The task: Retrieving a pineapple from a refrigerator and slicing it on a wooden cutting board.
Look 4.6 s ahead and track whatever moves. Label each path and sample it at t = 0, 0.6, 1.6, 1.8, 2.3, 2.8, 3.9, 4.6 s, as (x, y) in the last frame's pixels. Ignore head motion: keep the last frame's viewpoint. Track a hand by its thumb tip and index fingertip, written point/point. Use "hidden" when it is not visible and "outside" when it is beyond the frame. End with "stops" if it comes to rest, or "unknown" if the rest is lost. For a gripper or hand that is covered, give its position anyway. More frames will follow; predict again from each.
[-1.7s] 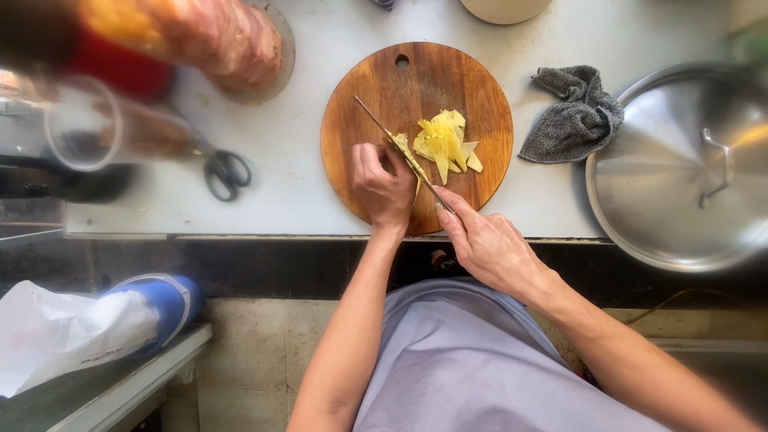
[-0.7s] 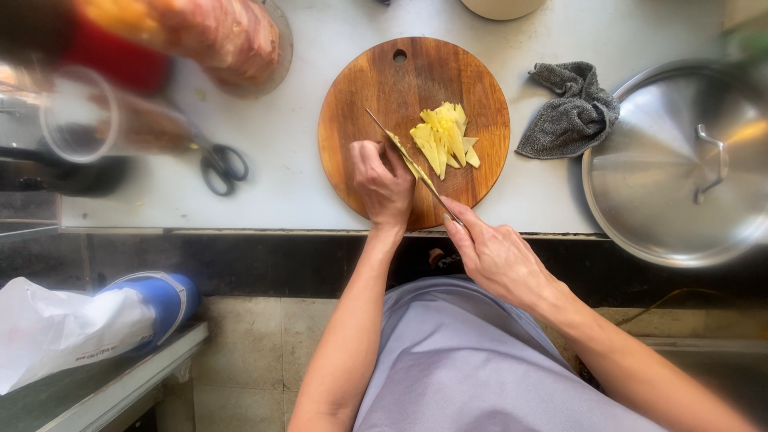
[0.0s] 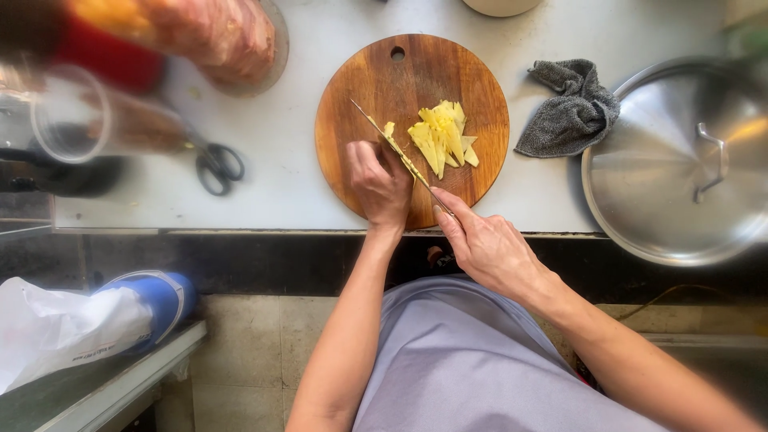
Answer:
wooden-handled kitchen knife: (406, 161) (414, 152) (404, 158) (405, 162) (418, 151) (424, 187) (404, 163) (401, 168)
right hand: (445, 220)/(440, 188) (446, 209)/(442, 181) (445, 218)/(439, 186) (445, 225)/(440, 192) (447, 210)/(443, 182) (453, 239)/(447, 206) (437, 217)/(433, 188) (441, 226)/(435, 193)

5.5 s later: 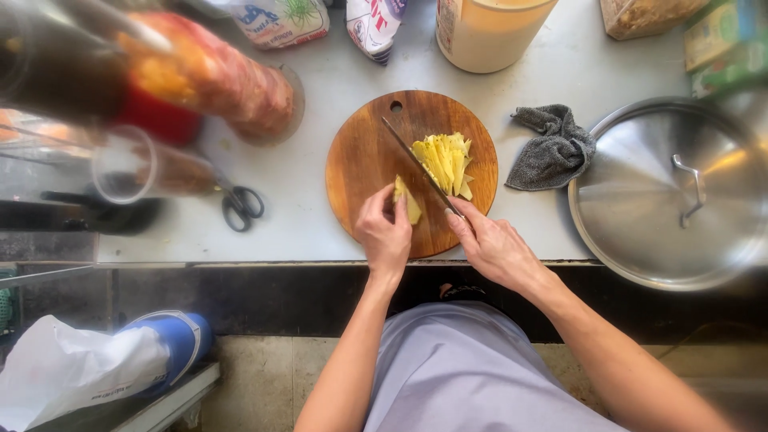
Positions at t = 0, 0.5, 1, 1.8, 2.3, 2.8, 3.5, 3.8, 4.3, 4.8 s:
wooden-handled kitchen knife: (426, 170) (430, 151) (506, 227) (541, 129) (545, 130) (545, 130) (533, 145) (485, 157) (401, 171) (394, 198)
small pineapple piece: (406, 200) (405, 179) (405, 179) (405, 179) (405, 179) (405, 179) (394, 188) (389, 218) (386, 214) (393, 206)
left hand: (398, 195)/(387, 185) (454, 210)/(461, 174) (437, 195)/(455, 161) outside unknown
right hand: (453, 218)/(452, 197) (475, 217)/(475, 184) (529, 288)/(533, 254) (531, 174)/(565, 138) unknown

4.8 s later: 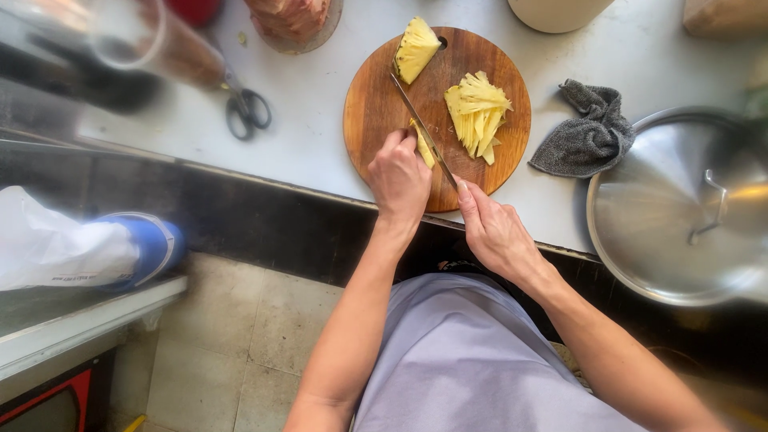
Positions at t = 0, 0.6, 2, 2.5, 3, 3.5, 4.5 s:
wooden-handled kitchen knife: (427, 137) (428, 140) (418, 129) (436, 152) (434, 157) (428, 147) (444, 152)
left hand: (413, 147)/(416, 137) (413, 148)/(416, 139) (417, 154)/(418, 148) (412, 151)/(411, 130) (414, 150)/(413, 133) (415, 160)/(418, 156) (414, 152)/(414, 135)
right hand: (464, 192)/(457, 175) (467, 192)/(458, 178) (458, 186)/(449, 169) (472, 196)/(462, 180) (471, 204)/(462, 185) (469, 202)/(460, 180) (481, 201)/(472, 184)

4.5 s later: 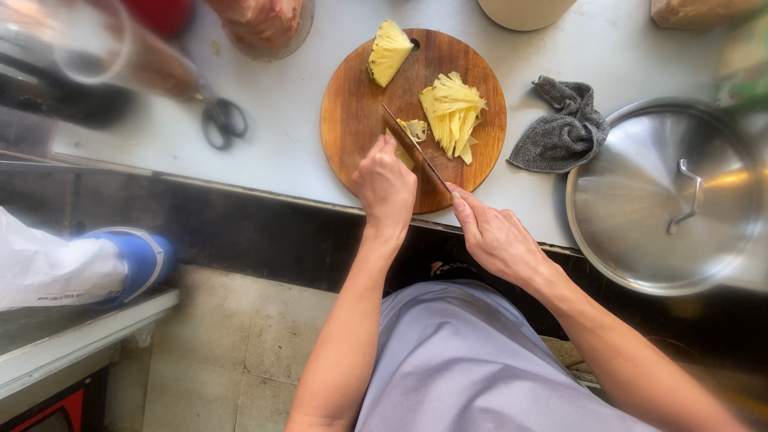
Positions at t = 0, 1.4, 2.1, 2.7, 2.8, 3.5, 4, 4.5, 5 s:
wooden-handled kitchen knife: (420, 152) (409, 153) (415, 162) (402, 151) (404, 153) (398, 142) (402, 151) (406, 156) (413, 148)
left hand: (390, 154)/(390, 137) (392, 160)/(395, 151) (388, 155)/(389, 137) (391, 159)/(392, 145) (392, 159)/(393, 149) (390, 155)/(390, 139) (389, 163)/(393, 156) (388, 162)/(392, 154) (390, 159)/(389, 140)
right hand: (458, 200)/(449, 183) (450, 203)/(440, 181) (451, 207)/(442, 189) (444, 202)/(435, 180) (448, 206)/(438, 184) (439, 191)/(429, 173) (447, 205)/(436, 184) (446, 203)/(436, 184) (454, 200)/(446, 182)

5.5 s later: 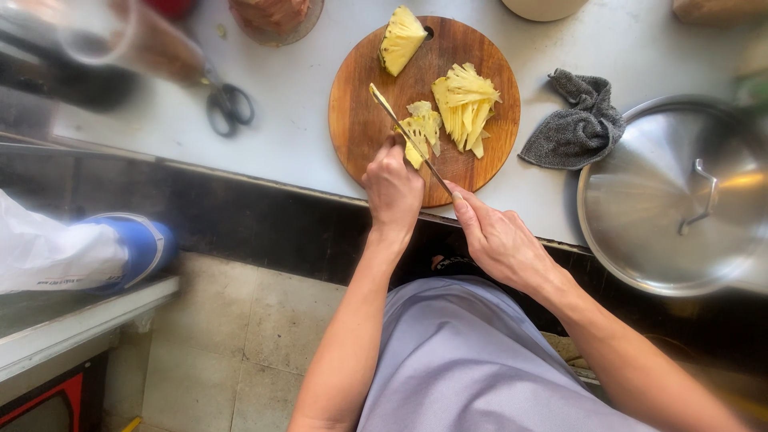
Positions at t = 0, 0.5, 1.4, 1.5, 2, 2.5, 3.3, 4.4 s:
wooden-handled kitchen knife: (415, 146) (401, 131) (414, 146) (415, 147) (402, 133) (426, 137) (418, 156) (421, 160)
right hand: (460, 202)/(449, 180) (447, 190)/(434, 171) (458, 202)/(447, 180) (459, 204)/(448, 181) (447, 191)/(438, 172) (463, 195)/(453, 177) (459, 205)/(448, 186) (463, 210)/(452, 191)

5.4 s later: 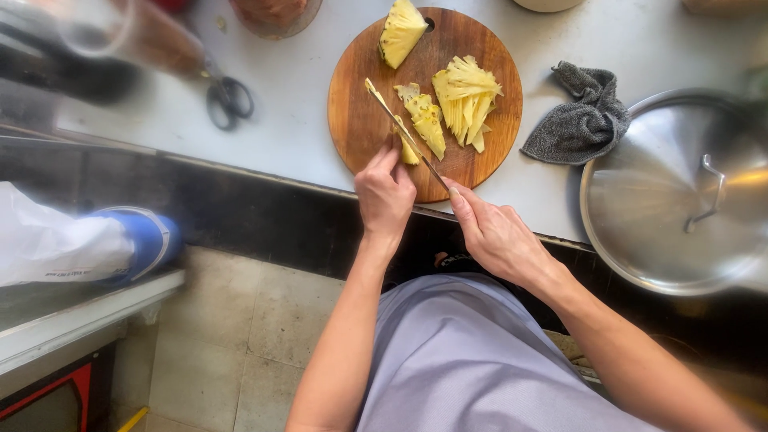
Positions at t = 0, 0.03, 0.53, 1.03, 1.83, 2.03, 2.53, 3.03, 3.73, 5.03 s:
wooden-handled kitchen knife: (412, 140) (410, 141) (415, 153) (405, 133) (417, 155) (402, 141) (416, 146) (412, 154) (416, 147) (412, 153)
right hand: (457, 198)/(445, 176) (456, 199)/(445, 176) (457, 204)/(446, 183) (445, 188)/(437, 173) (459, 208)/(449, 186) (447, 193)/(439, 178) (457, 197)/(448, 179) (455, 210)/(445, 187) (452, 194)/(442, 176) (453, 206)/(443, 185)

